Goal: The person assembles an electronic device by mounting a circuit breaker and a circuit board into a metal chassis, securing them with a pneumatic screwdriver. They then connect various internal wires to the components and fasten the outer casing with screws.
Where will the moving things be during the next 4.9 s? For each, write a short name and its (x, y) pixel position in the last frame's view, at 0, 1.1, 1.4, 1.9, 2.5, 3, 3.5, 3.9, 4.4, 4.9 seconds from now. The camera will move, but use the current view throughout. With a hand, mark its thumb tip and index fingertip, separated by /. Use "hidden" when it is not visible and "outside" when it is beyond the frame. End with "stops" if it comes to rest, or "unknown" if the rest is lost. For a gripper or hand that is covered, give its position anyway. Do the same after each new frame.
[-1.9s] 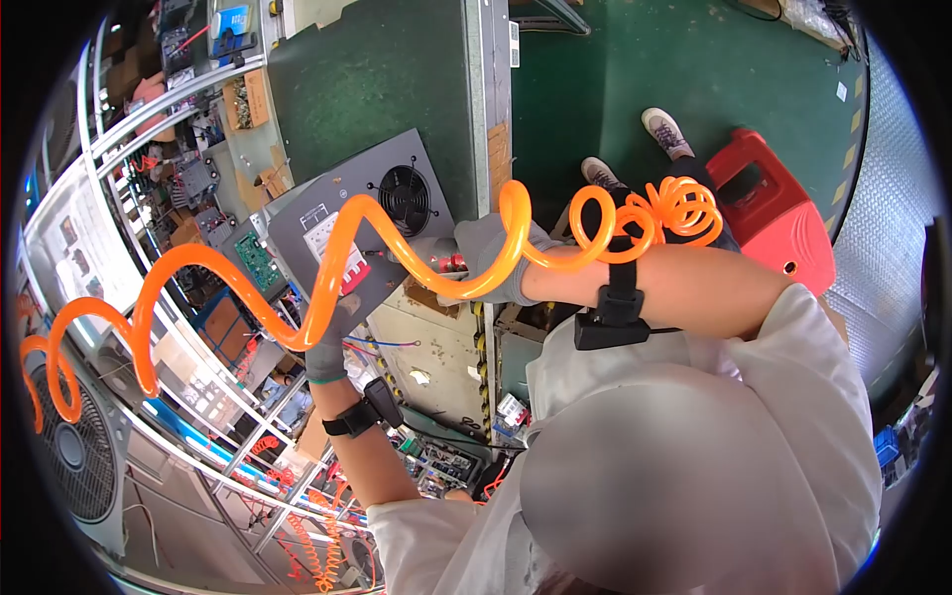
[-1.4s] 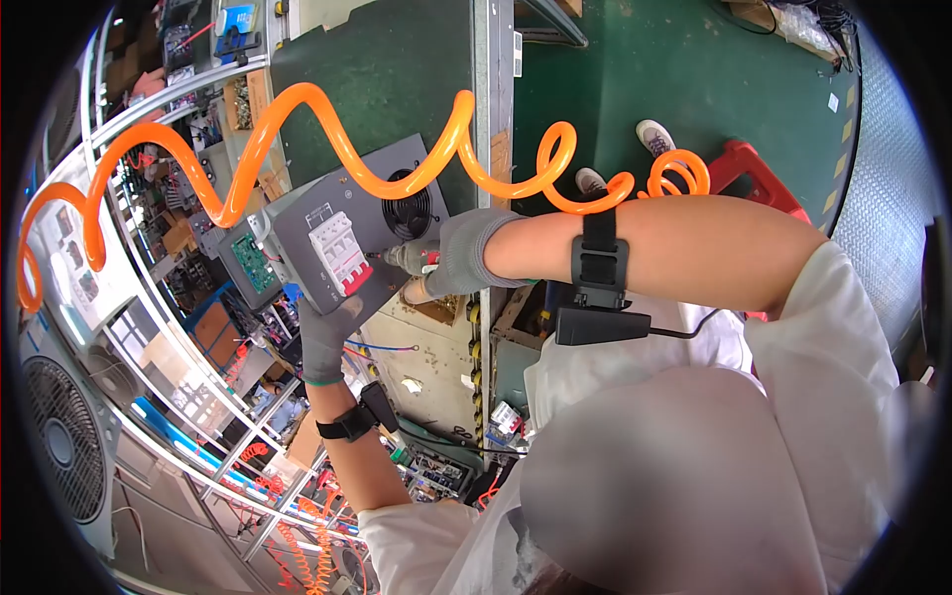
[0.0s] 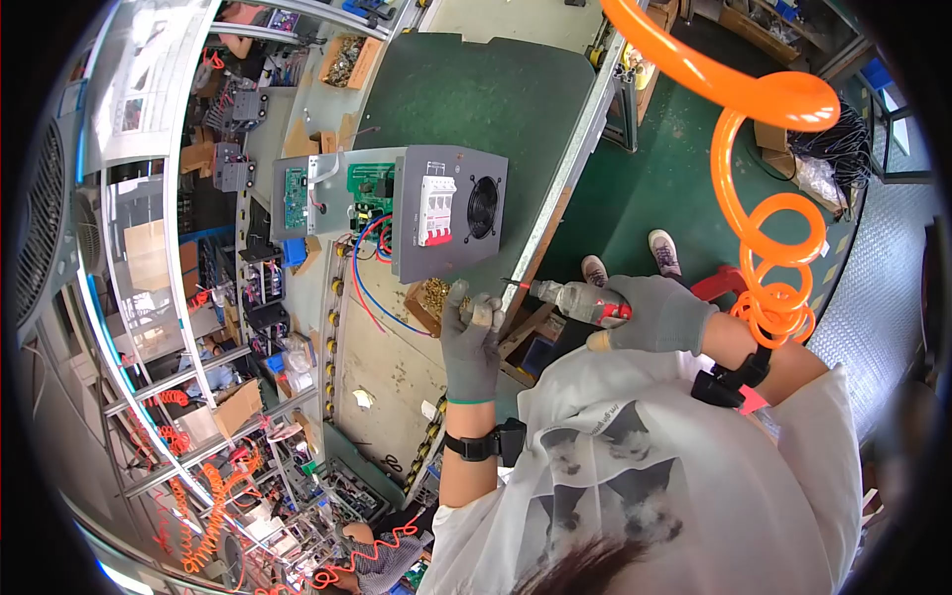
gray metal chassis with circuit boards: (399, 208) (399, 208) (399, 208) (395, 203) (394, 202) (395, 201) (379, 203) (379, 199) (376, 195) (362, 188)
pneumatic screwdriver: (589, 303) (571, 322) (543, 288) (501, 256) (494, 248) (492, 250) (631, 255) (692, 165) (642, 64) (635, 73)
small brass screw: hidden (487, 305) (449, 262) hidden hidden hidden hidden hidden hidden hidden
left hand: (483, 303)/(467, 285) (473, 298)/(467, 282) (425, 285)/(399, 271) (420, 237)/(405, 234) (422, 237)/(408, 249) (423, 240)/(409, 247) (425, 229)/(414, 241) (423, 233)/(410, 245) stops
right hand: (597, 347)/(618, 313) (582, 363)/(604, 323) (546, 336)/(574, 305) (497, 297)/(532, 259) (490, 290)/(531, 251) (482, 294)/(527, 258) (636, 298)/(654, 255) (705, 192)/(713, 171) (642, 73)/(648, 75) (568, 91)/(575, 87)

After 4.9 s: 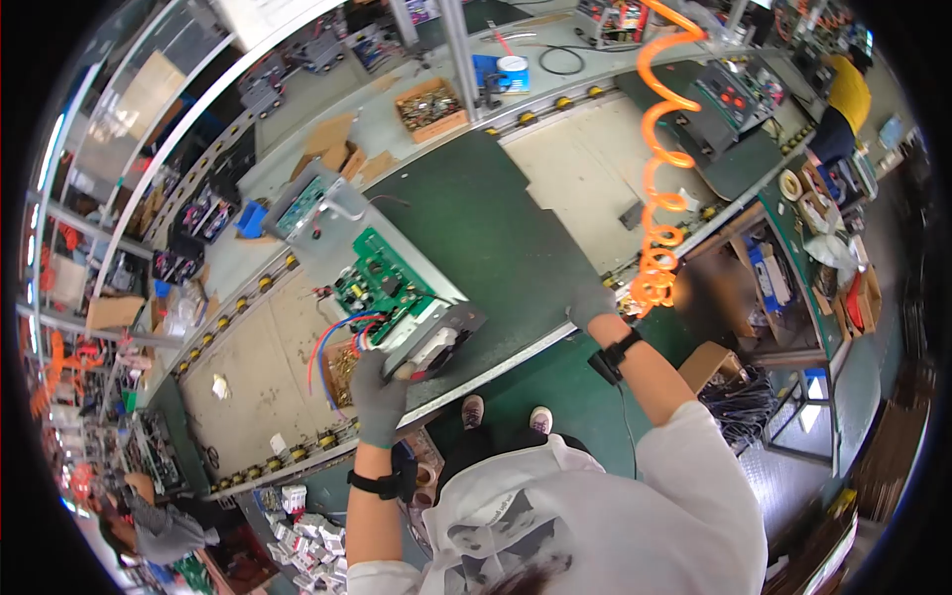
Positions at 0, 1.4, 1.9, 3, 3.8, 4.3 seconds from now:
gray metal chassis with circuit boards: (381, 277) (362, 253) (356, 250) (370, 253) (381, 251) (381, 251)
red and blue wires: (320, 345) (410, 298) (413, 289) (454, 277) stops
left hand: (413, 368)/(392, 363) (403, 350)/(416, 323) (389, 369)/(397, 354) (455, 317)/(454, 301) (455, 311)/(455, 321) (456, 316)/(459, 307)
right hand: (573, 307)/(579, 306) (440, 252)/(453, 252) (421, 350)/(397, 342) (458, 272)/(458, 274) (463, 286)/(464, 279) (461, 287)/(455, 280)

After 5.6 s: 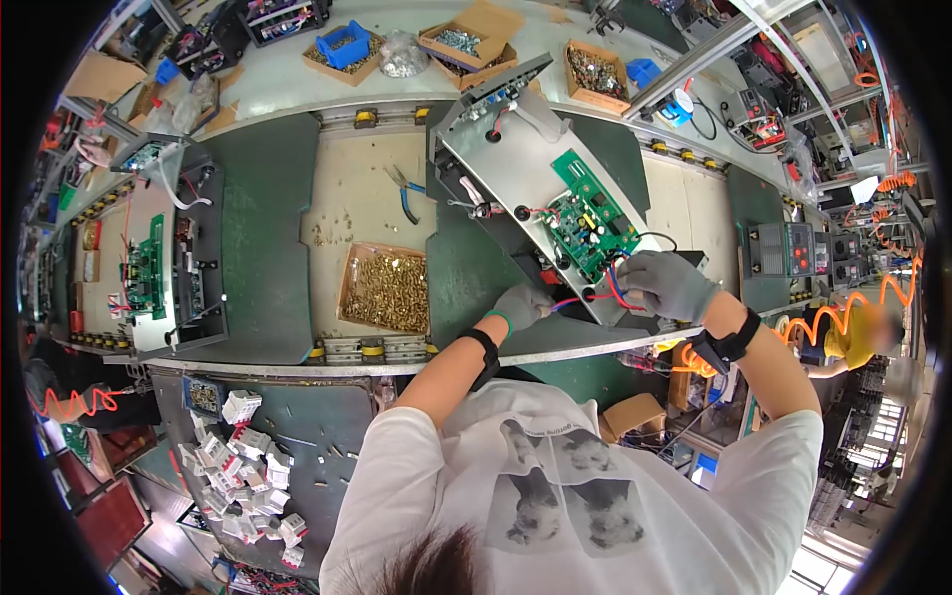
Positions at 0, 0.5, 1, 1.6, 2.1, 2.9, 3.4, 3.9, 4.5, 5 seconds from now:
gray ribbon cable: (540, 118) (540, 118) (537, 108) (547, 109) (549, 114) (550, 114) (550, 115) (530, 108) (592, 132) (575, 145)
left hand: (546, 309)/(548, 299) (459, 303)/(452, 289) (445, 283)/(445, 267) (466, 130)/(451, 87) (484, 134)/(460, 94) (481, 140)/(458, 94) (488, 148)/(462, 96) (462, 166)/(437, 124) (506, 226)/(502, 197) (592, 237)/(579, 209)
right hand: (640, 293)/(626, 286) (576, 156)/(569, 147) (497, 121)/(495, 133) (477, 139)/(487, 135) (479, 135)/(487, 135) (480, 132)/(490, 135) (478, 132)/(487, 131) (531, 126)/(539, 108) (660, 181)/(651, 165) (613, 229)/(599, 205)

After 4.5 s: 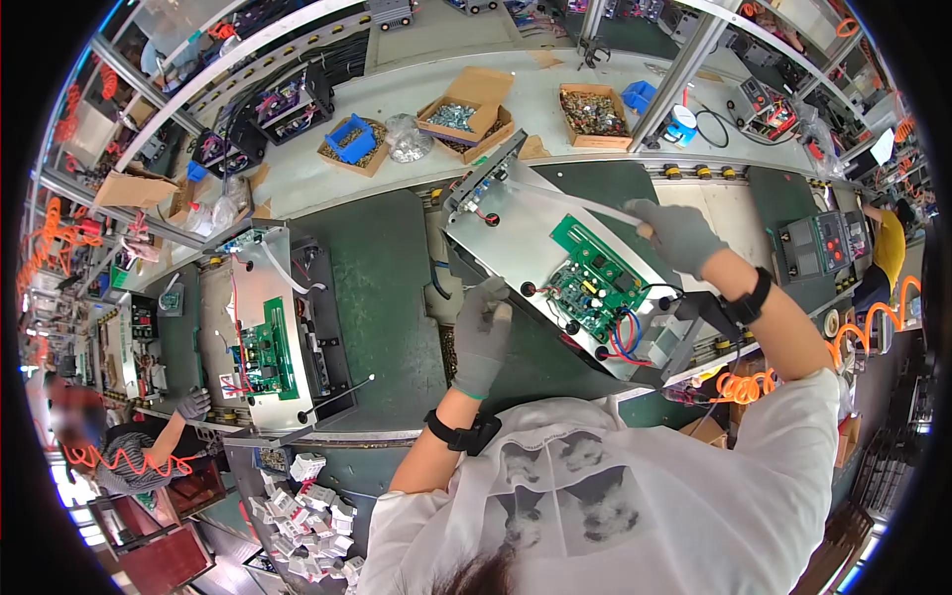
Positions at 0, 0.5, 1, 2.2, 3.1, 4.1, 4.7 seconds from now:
gray ribbon cable: (573, 201) (546, 229) (530, 228) (535, 200) (520, 208) (523, 209) (519, 217)
left hand: (504, 310)/(497, 283) (577, 311)/(564, 285) (560, 319)/(553, 305) (543, 316)/(518, 274) (543, 323)/(536, 288) stops
right hand: (646, 233)/(637, 218) (596, 299)/(579, 280) (574, 307)/(562, 294) (570, 261)/(560, 261) (556, 283)/(560, 281) (564, 272)/(568, 266) (557, 278)/(556, 270)

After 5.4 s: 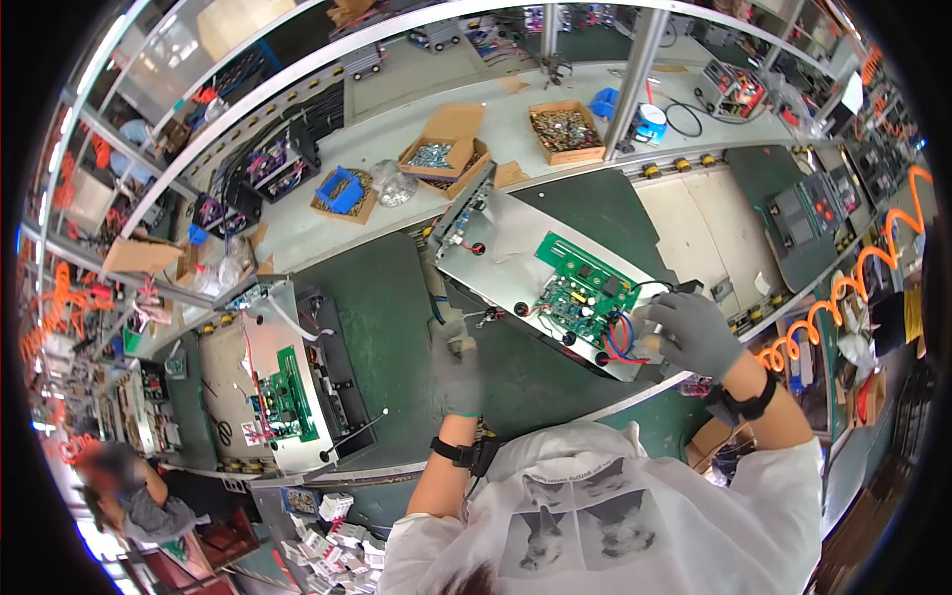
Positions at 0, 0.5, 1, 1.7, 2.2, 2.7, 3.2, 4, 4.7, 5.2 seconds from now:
gray metal chassis with circuit boards: (553, 283) (552, 287) (581, 308) (571, 328) (573, 323) (577, 327) (575, 324) (577, 327) (590, 318) (593, 318)
white sleeved wire with ring terminal: hidden hidden (522, 370) (540, 365) (602, 393) (590, 391) (514, 363) (524, 364) (555, 357) (555, 357)
left hand: (468, 342)/(457, 323) (456, 266)/(460, 276) (480, 333)/(488, 326) (528, 326)/(524, 320) (594, 391)/(607, 385) (579, 388)/(584, 387) (570, 384)/(565, 379) (594, 363)/(587, 362) (463, 415)/(459, 406) (473, 375)/(467, 376)
right hand: (655, 344)/(644, 316) (618, 398)/(654, 348) (676, 334)/(683, 317) (679, 301)/(677, 284) (678, 324)/(684, 300) (680, 325)/(683, 310) (681, 324)/(685, 315) (682, 324)/(686, 310) (696, 311)/(702, 303) (700, 315)/(706, 311)

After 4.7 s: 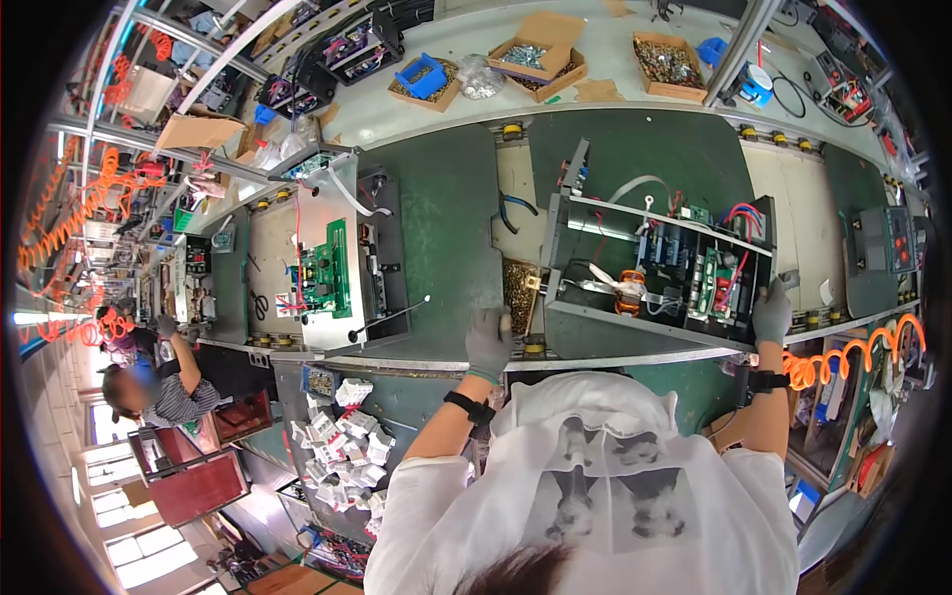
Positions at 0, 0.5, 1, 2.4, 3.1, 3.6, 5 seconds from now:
pneumatic screwdriver: (758, 376) (758, 376) (758, 376) (758, 376) (788, 374) (892, 357) (888, 280)
left hand: (505, 321)/(503, 311) (524, 285)/(519, 286) (516, 308)/(514, 292) (474, 270)/(482, 267) (625, 290)/(633, 280) (687, 312)/(696, 316) (698, 303)/(700, 317)
right hand: (764, 288)/(772, 282) (767, 293)/(774, 291) (767, 291)/(772, 292) (728, 402)/(735, 403) (753, 376)/(763, 365) (874, 363)/(881, 351) (824, 319)/(822, 295)

